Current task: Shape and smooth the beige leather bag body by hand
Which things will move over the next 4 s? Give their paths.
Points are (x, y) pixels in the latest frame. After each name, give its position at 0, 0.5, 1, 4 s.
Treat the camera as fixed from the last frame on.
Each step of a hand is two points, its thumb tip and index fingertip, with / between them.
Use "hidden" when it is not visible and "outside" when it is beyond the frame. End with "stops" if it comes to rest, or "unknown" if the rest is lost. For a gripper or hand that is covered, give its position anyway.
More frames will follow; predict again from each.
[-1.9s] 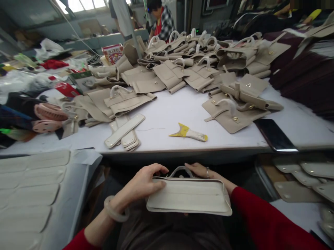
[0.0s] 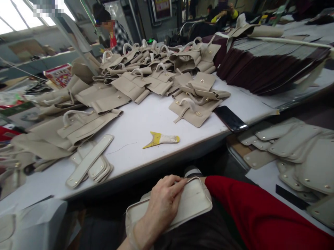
beige leather bag body: (171, 207) (169, 207) (168, 209) (167, 217)
left hand: (181, 189)/(191, 180) (186, 197)/(191, 184) (187, 200)/(192, 185) unknown

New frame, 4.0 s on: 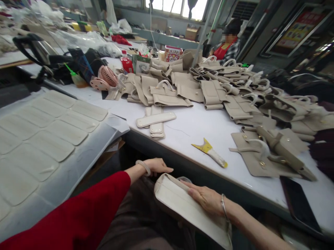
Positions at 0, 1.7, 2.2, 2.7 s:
beige leather bag body: (192, 210) (191, 206) (186, 204) (186, 205)

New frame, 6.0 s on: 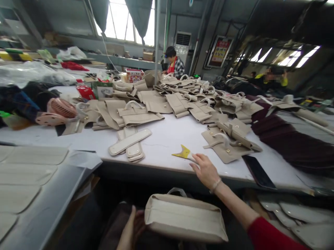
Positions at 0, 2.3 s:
left hand: (137, 205)/(146, 209) (222, 234)/(232, 244)

